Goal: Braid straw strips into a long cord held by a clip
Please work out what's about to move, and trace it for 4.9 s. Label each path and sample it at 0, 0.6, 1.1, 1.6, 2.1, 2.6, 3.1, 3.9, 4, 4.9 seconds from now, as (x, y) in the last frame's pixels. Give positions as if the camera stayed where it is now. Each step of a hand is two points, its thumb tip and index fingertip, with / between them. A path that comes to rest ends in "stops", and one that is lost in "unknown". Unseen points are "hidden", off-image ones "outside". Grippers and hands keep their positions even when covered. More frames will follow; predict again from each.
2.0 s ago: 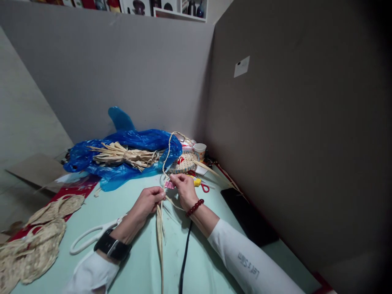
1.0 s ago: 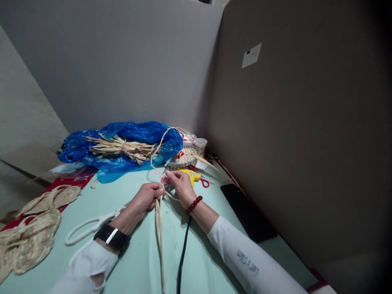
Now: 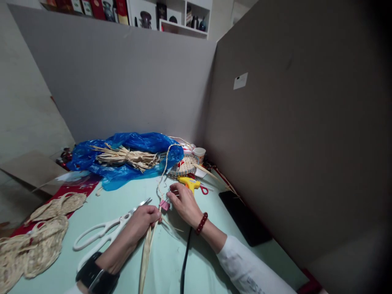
braided straw cord: (164, 172) (162, 178) (167, 181) (163, 178) (158, 163) (159, 160) (155, 160) stops
pink binder clip: (165, 205) (163, 216) (168, 224) (163, 219) (160, 192) (160, 193) (155, 188) (159, 189) (160, 188) (161, 192)
left hand: (163, 211)/(159, 221) (163, 225)/(156, 236) (167, 232)/(156, 241) (162, 225)/(151, 234) (161, 194)/(161, 196) (161, 197)/(158, 205) (155, 193)/(152, 202) (160, 195)/(157, 201) (162, 195)/(158, 201) (158, 197)/(156, 206)
right hand: (169, 193)/(169, 191) (171, 204)/(165, 208) (171, 208)/(170, 212) (163, 206)/(162, 208) (164, 180)/(166, 183) (164, 183)/(166, 181) (163, 180)/(166, 183) (160, 180)/(161, 180) (158, 179)/(160, 177) (163, 189)/(163, 185)

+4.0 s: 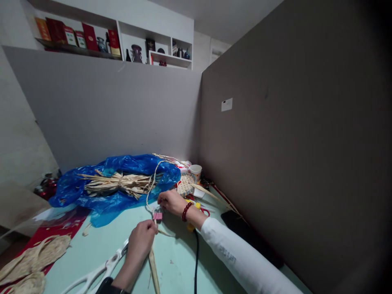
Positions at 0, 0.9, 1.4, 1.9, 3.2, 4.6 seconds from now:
braided straw cord: (151, 185) (151, 185) (153, 186) (153, 189) (154, 153) (167, 186)
pink binder clip: (158, 216) (160, 220) (162, 224) stops
left hand: (160, 225)/(156, 232) (157, 228)/(155, 240) (156, 234)/(156, 246) (155, 234)/(157, 246) (155, 235)/(159, 246) (164, 234)/(162, 231)
right hand: (156, 206)/(157, 203) (161, 216)/(162, 212) (170, 184)/(172, 178) (169, 159)/(170, 157) (140, 60)/(144, 65) (166, 242)/(163, 245)

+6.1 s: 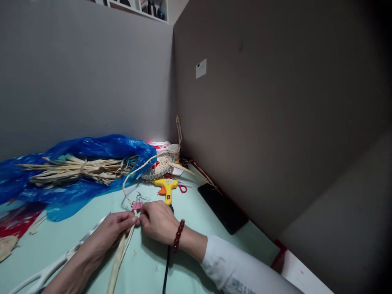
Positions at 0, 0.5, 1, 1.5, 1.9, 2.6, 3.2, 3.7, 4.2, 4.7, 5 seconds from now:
left hand: (144, 217)/(137, 225) (145, 219)/(136, 227) (141, 225)/(132, 236) (137, 222)/(129, 238) (131, 228)/(133, 239) (136, 236)/(143, 234) (142, 220)/(142, 233) (145, 224)/(139, 235) (140, 221)/(133, 234) (138, 222)/(129, 235) (138, 221)/(128, 234)
right hand: (145, 217)/(142, 220) (138, 219)/(141, 223) (143, 218)/(140, 227) (143, 220)/(142, 226) (142, 225)/(140, 230) (141, 222)/(136, 227) (143, 223)/(138, 230) (146, 224)/(141, 233) (142, 230)/(143, 230) (141, 194)/(138, 194) (139, 194)/(137, 196)

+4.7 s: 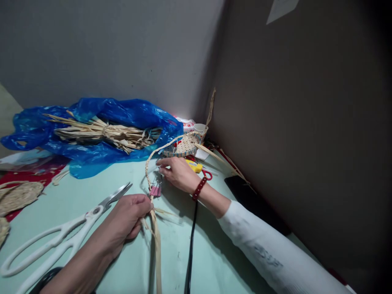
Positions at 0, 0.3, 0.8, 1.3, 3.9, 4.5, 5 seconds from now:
flat straw strip: (213, 154) (213, 154) (213, 154) (213, 154) (240, 145) (180, 206) (181, 223)
right hand: (162, 170)/(158, 170) (158, 170)/(155, 171) (167, 174)/(165, 174) (160, 168)/(158, 169) (215, 130)/(217, 126) (175, 195)/(174, 199) (172, 202)/(175, 209)

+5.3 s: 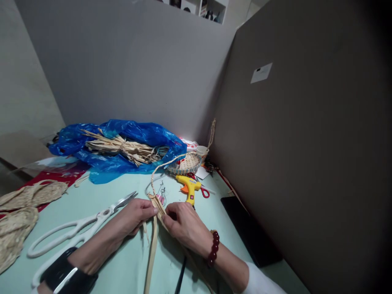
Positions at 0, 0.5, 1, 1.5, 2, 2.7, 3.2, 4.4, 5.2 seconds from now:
flat straw strip: (178, 240) (180, 246) (174, 249) (170, 251) (170, 252) (173, 243) (305, 117) (200, 261) (177, 257)
left hand: (163, 206)/(151, 214) (163, 208)/(153, 215) (166, 209)/(154, 217) (161, 210)/(152, 216) (158, 214)/(152, 216) (161, 214)/(153, 218) (161, 213)/(150, 218) (166, 207)/(158, 215) (166, 208)/(162, 213)
right hand: (167, 217)/(173, 225) (168, 215)/(169, 222) (162, 215)/(165, 225) (159, 214)/(163, 218) (159, 215)/(164, 218) (166, 195)/(171, 199) (268, 99)/(256, 115) (171, 203)/(169, 205) (166, 215)/(166, 224)

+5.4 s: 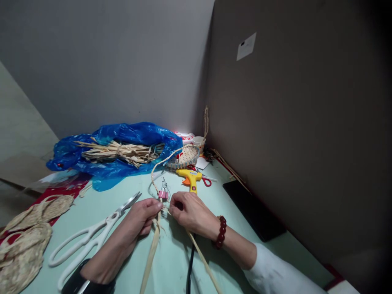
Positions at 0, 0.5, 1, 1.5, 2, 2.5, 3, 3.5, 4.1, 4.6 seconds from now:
flat straw strip: (195, 243) (202, 237) (205, 244) (214, 237) (208, 250) (212, 257) (191, 252) (165, 211) (172, 242) (190, 250)
right hand: (174, 208)/(174, 214) (175, 203)/(169, 193) (169, 205)/(169, 211) (173, 197)/(173, 203) (165, 208)/(167, 207) (168, 208)/(166, 212) (169, 207)/(172, 210) (168, 207)/(169, 208) (165, 207)/(166, 211) (169, 206)/(171, 212)

